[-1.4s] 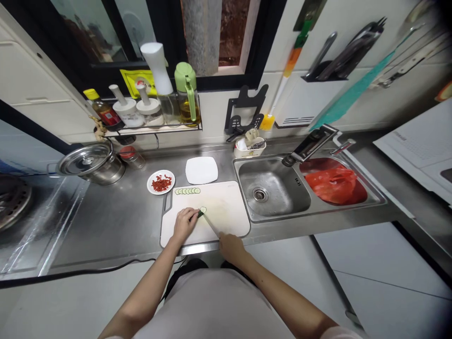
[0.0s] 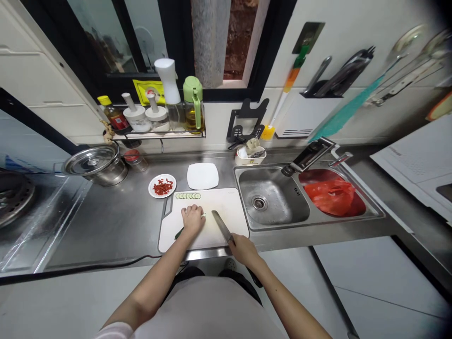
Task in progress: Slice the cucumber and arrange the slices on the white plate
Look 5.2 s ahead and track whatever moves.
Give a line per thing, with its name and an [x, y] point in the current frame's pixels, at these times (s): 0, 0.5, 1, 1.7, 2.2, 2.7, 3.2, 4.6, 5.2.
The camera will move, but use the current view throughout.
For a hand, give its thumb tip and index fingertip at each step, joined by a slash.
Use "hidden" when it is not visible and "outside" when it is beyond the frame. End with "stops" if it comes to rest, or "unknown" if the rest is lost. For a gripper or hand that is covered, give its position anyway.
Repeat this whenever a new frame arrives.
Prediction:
kitchen knife: [225, 232] [228, 227] [228, 223] stops
dark green cucumber: [179, 233] [179, 233] [179, 233] [179, 233] [192, 220] [184, 215] [167, 202] [165, 208] [165, 208]
cucumber slice: [203, 216] [202, 201] [200, 195] stops
left hand: [202, 215]/[202, 214] [201, 201]/[201, 199] [198, 194]/[200, 192] [194, 192]/[194, 192] [197, 221]/[193, 212] [185, 220]/[184, 209] [170, 206]/[165, 199] [201, 193]/[202, 193] [199, 198]/[199, 198]
right hand: [232, 240]/[231, 242] [234, 236]/[233, 239] [234, 232]/[232, 234] [232, 230]/[230, 232] stops

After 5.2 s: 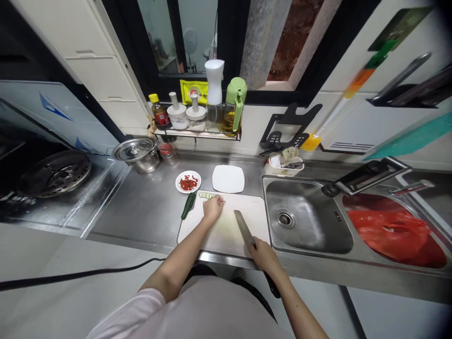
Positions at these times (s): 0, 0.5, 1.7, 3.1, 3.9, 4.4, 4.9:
kitchen knife: [246, 233] [233, 233] [227, 234] stops
cucumber slice: [222, 201] [213, 215] stops
left hand: [222, 202]/[222, 202] [212, 216]/[211, 215] [210, 214]/[208, 213] [209, 215]/[208, 212] [209, 215]/[208, 213] [209, 218]/[209, 215] [208, 218]/[211, 216]
right hand: [252, 244]/[250, 246] [240, 243]/[240, 245] [233, 242]/[233, 243] [238, 249]/[235, 247] [233, 245]/[231, 244] [235, 246]/[232, 245] [237, 250]/[234, 248]

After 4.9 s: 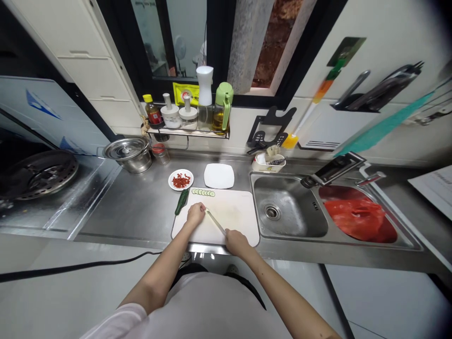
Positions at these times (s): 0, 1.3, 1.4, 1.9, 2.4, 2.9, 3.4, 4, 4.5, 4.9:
kitchen knife: [220, 226] [222, 230] [224, 229] [230, 228] [229, 227] [232, 227] [237, 227] [236, 226] [230, 222] [223, 223]
cucumber slice: [206, 210] [207, 211] [207, 211] [196, 202] stops
cucumber slice: [213, 194] [213, 194] [213, 194] [213, 194] [213, 194] [213, 194] [212, 193] [213, 197] [209, 209] [209, 210]
left hand: [201, 212]/[204, 210] [204, 212]/[206, 209] [205, 211]/[206, 209] [194, 201]/[194, 200] [191, 199]/[193, 198] [198, 196]/[198, 191] [213, 194]/[213, 192] [210, 196]/[213, 195] [204, 208]/[207, 206] [204, 208]/[205, 206]
right hand: [229, 238]/[227, 237] [230, 238]/[228, 241] [232, 239]/[231, 242] [236, 236]/[235, 239] [236, 236]/[235, 238] [239, 236]/[238, 239] [244, 237]/[242, 239] [242, 236]/[241, 239] [234, 229]/[235, 233] [228, 231]/[230, 234]

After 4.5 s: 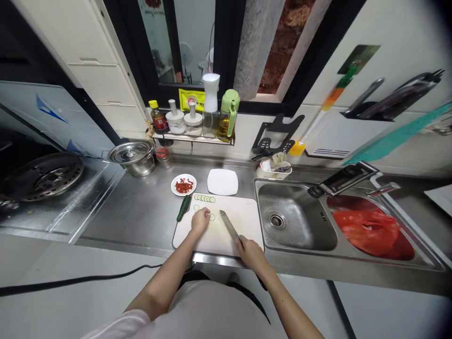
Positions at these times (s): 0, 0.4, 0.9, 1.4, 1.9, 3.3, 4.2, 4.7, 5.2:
kitchen knife: [233, 232] [226, 233] [224, 233] [224, 232] [222, 231] [227, 236] [225, 233] stops
right hand: [237, 239]/[238, 243] [231, 241]/[233, 245] [229, 240]/[230, 243] [229, 239]/[229, 242] [232, 242]/[229, 242] [236, 247]/[234, 247] [231, 241]/[230, 243] stops

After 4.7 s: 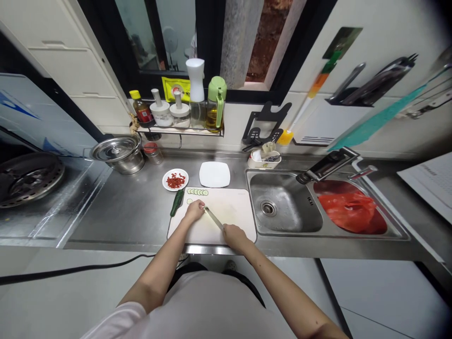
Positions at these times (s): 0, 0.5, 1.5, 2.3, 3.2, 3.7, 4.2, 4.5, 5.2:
kitchen knife: [218, 222] [217, 222] [227, 228] [229, 225] [231, 223] [232, 223] [228, 222] [225, 222] [223, 221]
cucumber slice: [206, 208] [206, 208] [199, 209] [190, 201] hidden hidden [189, 204] stops
cucumber slice: [206, 193] [206, 193] [206, 193] [206, 193] [206, 191] [206, 193] [209, 208] stops
left hand: [202, 211]/[204, 206] [203, 209]/[204, 206] [198, 209]/[197, 208] [186, 201]/[188, 201] [205, 192]/[205, 190] [204, 193]/[206, 191] [205, 207]/[206, 206] stops
right hand: [225, 230]/[224, 232] [224, 230]/[223, 232] [234, 237]/[234, 241] [235, 232]/[235, 237] [238, 231]/[237, 235] [237, 231]/[236, 234] [234, 230]/[235, 233] [231, 230]/[232, 233] [230, 228]/[230, 231]

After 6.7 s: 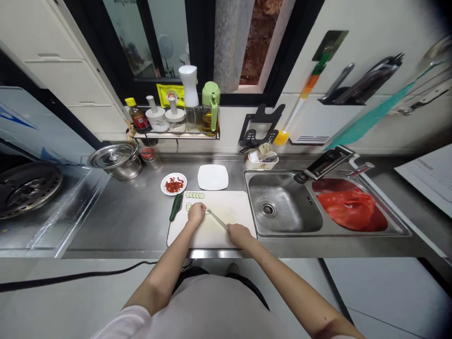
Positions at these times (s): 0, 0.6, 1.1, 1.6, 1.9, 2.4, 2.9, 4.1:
cucumber slice: [208, 211] [208, 210] [208, 210] [208, 211] [209, 211] [197, 214] [189, 211] hidden
left hand: [203, 209]/[206, 209] [204, 212]/[205, 209] [203, 211]/[206, 208] [203, 212]/[205, 206] [206, 212]/[207, 209] [195, 215]/[194, 213] [185, 210]/[186, 209] [192, 205]/[193, 203]
right hand: [231, 230]/[229, 231] [232, 232]/[230, 233] [229, 230]/[228, 231] [230, 232]/[228, 233] [232, 235]/[231, 236] [235, 238]/[236, 240] stops

